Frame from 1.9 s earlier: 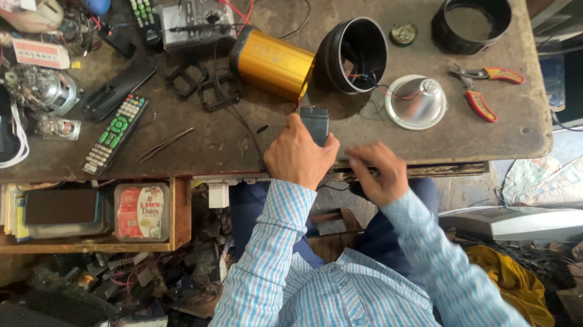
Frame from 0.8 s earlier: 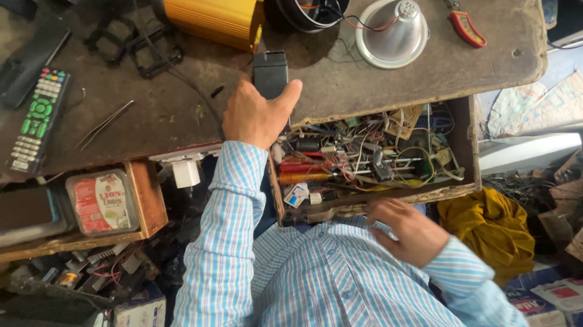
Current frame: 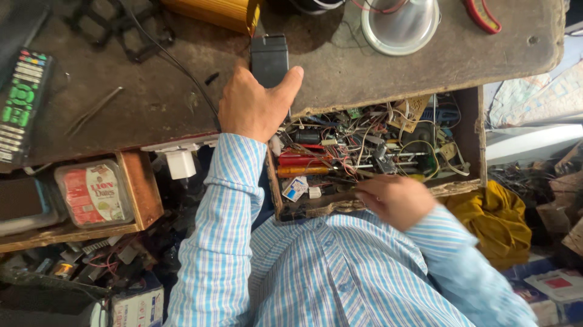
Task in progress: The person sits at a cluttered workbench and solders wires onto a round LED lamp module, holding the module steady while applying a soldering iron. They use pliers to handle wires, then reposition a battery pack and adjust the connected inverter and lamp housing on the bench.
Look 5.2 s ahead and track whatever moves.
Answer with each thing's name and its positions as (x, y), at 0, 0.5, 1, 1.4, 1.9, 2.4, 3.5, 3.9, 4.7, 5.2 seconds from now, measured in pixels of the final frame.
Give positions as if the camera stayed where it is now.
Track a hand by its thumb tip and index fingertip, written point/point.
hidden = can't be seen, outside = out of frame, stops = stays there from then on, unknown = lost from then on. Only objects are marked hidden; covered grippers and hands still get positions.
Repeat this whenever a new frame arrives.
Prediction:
black rectangular battery: (270, 68) (268, 83) (268, 83) (268, 83) (268, 83) (268, 83) (269, 66) stops
folding metal knife: (353, 184) (345, 166) (335, 171) (337, 181) (349, 188) (336, 133) (287, 48) (280, 47) (278, 51) (278, 52)
left hand: (295, 73)/(268, 84) (253, 94)/(211, 80) (269, 179)/(255, 164) (335, 169)/(332, 155) (334, 180)/(328, 177) (291, 167)/(289, 169) (293, 85)/(255, 63) (292, 85)/(257, 67) (295, 89)/(253, 66) (295, 91)/(248, 64)
right hand: (363, 196)/(363, 188) (352, 182)/(355, 183) (349, 182)/(350, 175) (346, 186)/(344, 181) (352, 180)/(349, 174) (405, 124)/(387, 117) (301, 63)/(295, 47) (293, 59)/(294, 48) (309, 62)/(293, 40) (309, 68)/(291, 40)

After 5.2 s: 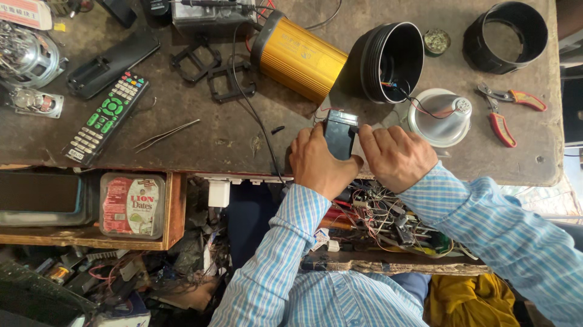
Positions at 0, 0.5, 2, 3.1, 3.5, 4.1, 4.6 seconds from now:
folding metal knife: (356, 130) hidden (457, 167) (401, 163) (401, 162) (396, 162) (389, 205)
left hand: (357, 160)/(318, 128) (355, 161)/(318, 127) (354, 157)/(331, 138) stops
right hand: (376, 146)/(368, 124) (364, 150)/(366, 131) (487, 179)/(496, 178) (423, 177)/(426, 164) (423, 177)/(426, 164) (423, 178)/(418, 166) (404, 220)/(405, 205)

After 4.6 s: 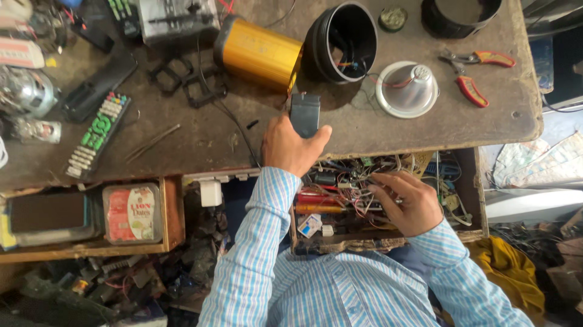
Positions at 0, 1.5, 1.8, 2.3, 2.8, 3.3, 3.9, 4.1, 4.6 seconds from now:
black rectangular battery: (305, 116) (310, 107) (313, 107) (311, 106) (314, 110) stops
folding metal knife: (374, 183) (354, 223) stops
left hand: (321, 132)/(298, 125) (317, 131)/(289, 101) (315, 130)/(284, 95) (311, 127)/(284, 91) (318, 132)/(286, 101) (298, 200)/(269, 178) (319, 210)/(309, 193) (329, 201)/(322, 187) (331, 201)/(323, 187)
right hand: (373, 188)/(373, 174) (327, 119)/(321, 104) (358, 116)/(366, 126) (360, 114)/(376, 132) (360, 114)/(375, 132) (372, 121)/(380, 130) (440, 196)/(451, 223) (428, 197)/(444, 223) (420, 202)/(436, 225)

